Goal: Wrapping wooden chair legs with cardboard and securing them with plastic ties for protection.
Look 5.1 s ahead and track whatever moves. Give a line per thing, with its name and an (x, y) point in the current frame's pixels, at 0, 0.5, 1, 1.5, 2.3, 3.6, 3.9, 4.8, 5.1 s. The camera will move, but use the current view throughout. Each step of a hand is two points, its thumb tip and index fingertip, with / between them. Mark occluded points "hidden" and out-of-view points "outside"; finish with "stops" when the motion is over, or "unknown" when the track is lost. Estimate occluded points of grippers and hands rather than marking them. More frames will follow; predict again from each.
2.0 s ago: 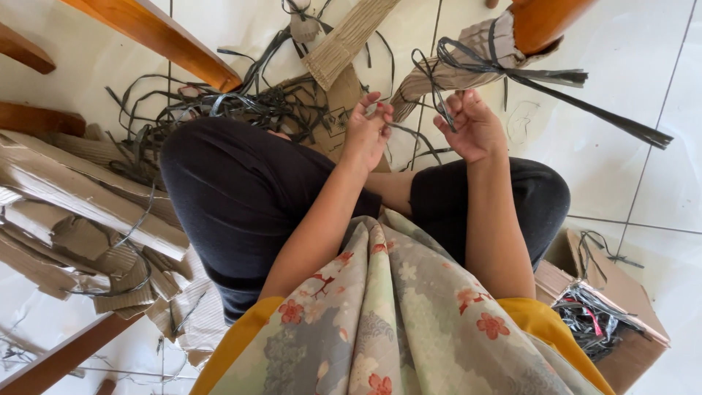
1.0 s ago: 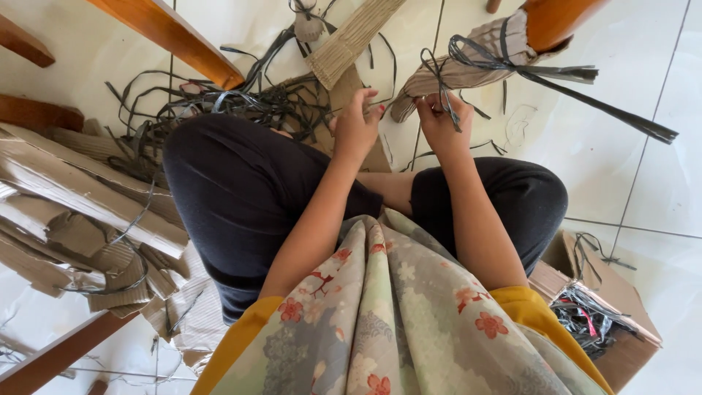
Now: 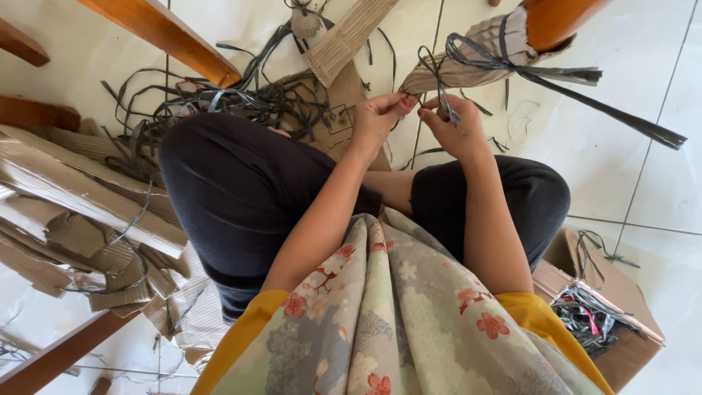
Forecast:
left hand: (413, 100)/(411, 95) (418, 105)/(409, 96) (417, 109)/(414, 95) (415, 108)/(409, 97) (407, 105)/(404, 99) (410, 100)/(405, 97) (410, 102)/(405, 100) (388, 88)/(371, 79) (383, 83)/(363, 85)
right hand: (424, 114)/(427, 111) (401, 131)/(401, 134) (425, 109)/(425, 101) (414, 102)/(417, 97) (418, 101)/(412, 99) (419, 100)/(415, 99) (409, 120)/(419, 120) (421, 116)/(420, 118) (440, 106)/(430, 115)

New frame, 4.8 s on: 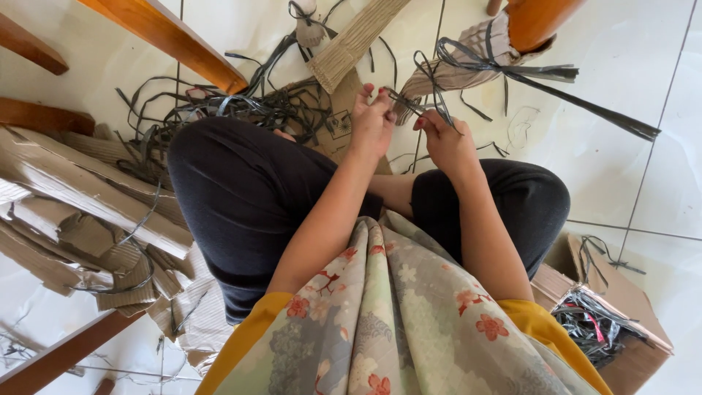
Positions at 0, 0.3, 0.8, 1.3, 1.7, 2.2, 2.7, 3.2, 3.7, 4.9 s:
long corrugated cardboard strip: (355, 39) (355, 39) (355, 39) (355, 39) (355, 39) (355, 39) (355, 39) (359, 31) (359, 114) (410, 154)
black plastic tie: hidden hidden hidden (398, 133) (325, 135) (328, 127) (392, 126) (404, 149) (416, 197) (473, 191)
left hand: (388, 94)/(372, 85) (384, 89)/(364, 91) (382, 91)/(366, 98) (293, 100)/(303, 87) (349, 179)/(341, 176) (361, 184)/(348, 177) (357, 151)/(350, 136) (341, 122)/(339, 104) (381, 233)/(386, 209) (281, 168)/(322, 75)
right hand: (421, 120)/(420, 122) (439, 110)/(429, 119) (434, 101)/(426, 112) (377, 159)/(381, 161) (321, 130)/(320, 123) (336, 109)/(330, 101) (406, 132)/(399, 120) (403, 134)/(398, 133) (359, 144)/(346, 135) (419, 166)/(420, 149)

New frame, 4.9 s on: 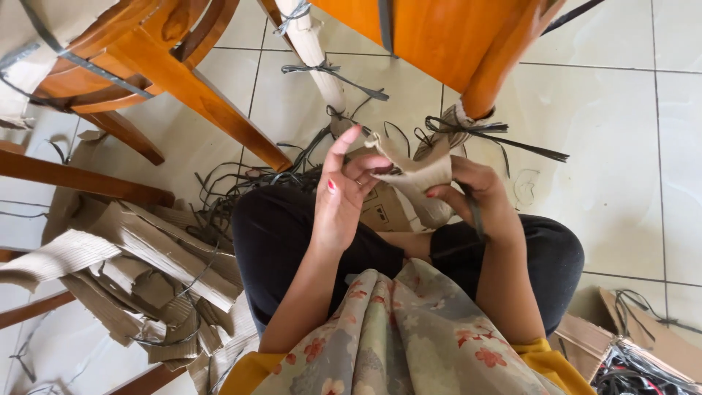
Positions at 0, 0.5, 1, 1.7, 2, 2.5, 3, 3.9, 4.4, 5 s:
wooden side table with cardboard-covered top: (444, 38) (444, 38) (444, 38) (444, 38) (444, 38) outside outside outside outside outside
long corrugated cardboard strip: (417, 178) (533, 166) (513, 156) (483, 160) (477, 148) (456, 147) (458, 147) (387, 154) (423, 143) (534, 87)
black plastic tie: (474, 211) (463, 209) (509, 222) (493, 199) (479, 187) (464, 178) (456, 178) (375, 178) (407, 180) (493, 122)
left hand: (327, 181)/(353, 130) (459, 234)/(472, 181) (410, 208)/(414, 194) (406, 172)/(396, 128) (442, 123)/(381, 57) (473, 110)/(375, 29) (479, 122)/(375, 17) (380, 108)/outside (380, 132)/(293, 76) (473, 198)/(486, 180)
right hand: (428, 195)/(427, 182) (482, 198)/(462, 198) (541, 175)/(535, 171) (467, 156)/(482, 135) (452, 141)/(448, 126) (445, 140)/(458, 112) (444, 137)/(465, 105) (366, 138)/(384, 104) (388, 142)/(389, 115) (533, 73)/(555, 46)

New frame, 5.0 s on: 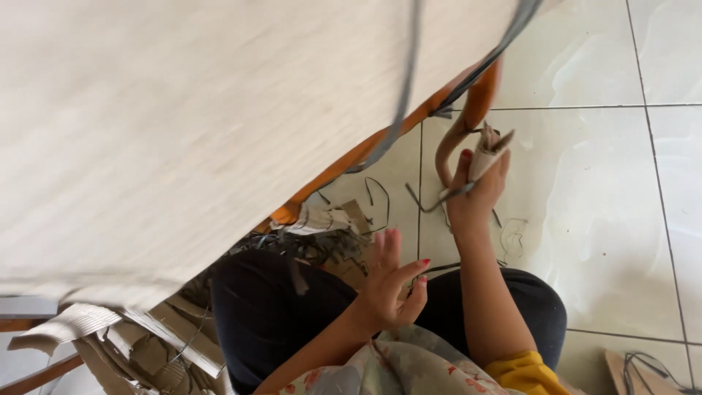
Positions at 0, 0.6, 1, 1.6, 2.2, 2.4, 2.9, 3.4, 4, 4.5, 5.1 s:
wooden side table with cardboard-covered top: (285, 110) (323, 112) (364, 105) (385, 107) (360, 107) (345, 105) (346, 113) stops
long corrugated cardboard strip: (483, 159) (471, 149) (485, 192) (484, 230) (449, 232) (435, 231) (418, 237) (425, 256) (425, 233) (412, 211) (413, 214)
black plastic tie: (437, 202) (445, 178) (461, 207) (461, 246) (432, 246) (415, 245) (396, 266) (395, 294) (409, 260) (435, 234) (422, 258)
left hand: (421, 280)/(428, 265) (392, 287)/(378, 267) (317, 239)/(272, 228) (303, 199)/(269, 186) (276, 167)/(245, 152) (268, 151)/(236, 135) (324, 205)/(277, 170) (425, 281)/(422, 228) (423, 246)/(400, 207) (402, 200)/(398, 194) (393, 191)/(417, 203)
right hand: (470, 154)/(485, 130) (453, 135)/(451, 137) (474, 165)/(482, 167) (476, 198)/(490, 210) (426, 200)/(441, 207) (416, 201)/(424, 207) (406, 218)/(445, 202) (401, 262)/(442, 204) (413, 227)/(453, 187) (407, 219)/(466, 200) (419, 217)/(423, 203)

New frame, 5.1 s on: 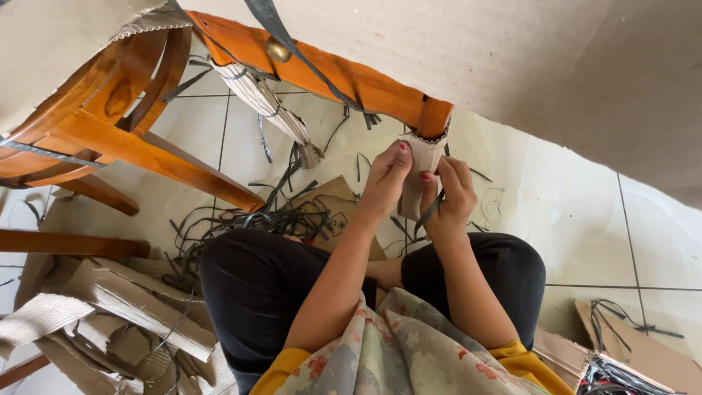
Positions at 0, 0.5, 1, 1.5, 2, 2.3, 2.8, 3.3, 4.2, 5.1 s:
black plastic tie: (430, 211) (431, 189) (490, 136) (384, 133) (372, 163) (386, 187) (416, 174) (444, 172) (418, 174) (434, 178)
left hand: (399, 148)/(420, 162) (402, 144)/(418, 159) (407, 138)/(426, 158) (412, 129)/(432, 133) (415, 137)/(405, 135) (419, 168)/(416, 160) (420, 154)/(436, 153) (444, 162)/(450, 160) (435, 166)/(437, 162) (436, 163)/(443, 176)
right hand: (427, 170)/(429, 158) (443, 193)/(446, 171) (501, 152)/(502, 150) (417, 162)/(437, 133) (420, 149)/(440, 134) (424, 151)/(449, 130) (457, 178)/(468, 178) (432, 195)/(428, 198) (434, 162)/(441, 161) (457, 178)/(465, 153)

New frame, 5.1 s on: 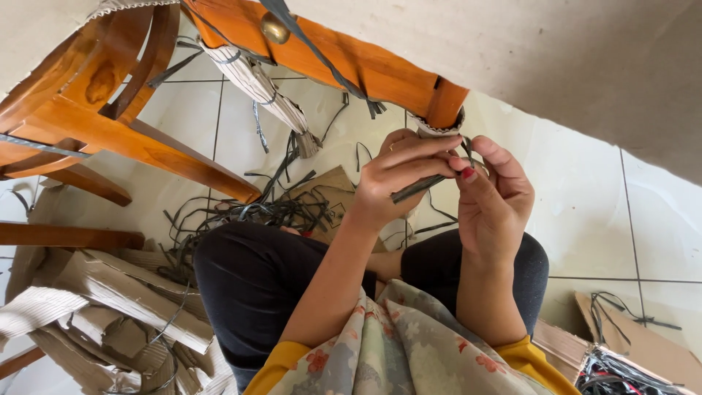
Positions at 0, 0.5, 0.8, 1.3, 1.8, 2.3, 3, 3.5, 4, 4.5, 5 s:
black plastic tie: (444, 173) (450, 167) (453, 165) (448, 163) (429, 152) (430, 148) (448, 149) (458, 170) (447, 151) (447, 147) (437, 149)
left hand: (449, 158)/(456, 173) (462, 164)/(460, 180) (463, 168)/(458, 184) (430, 165)/(420, 169) (399, 140)/(384, 143) (390, 134)/(383, 142) (434, 153)/(444, 157) (436, 153)/(450, 163) (435, 158)/(446, 155) (433, 156)/(438, 145) (434, 157)/(433, 160)
right hand: (467, 172)/(476, 146) (475, 166)/(468, 144) (464, 161)/(461, 145) (494, 164)/(482, 169) (464, 171)/(465, 182) (448, 142)/(456, 156) (458, 144)/(473, 159) (431, 211)/(444, 222) (444, 157)/(450, 162) (455, 149)/(457, 150) (452, 157)/(444, 159)

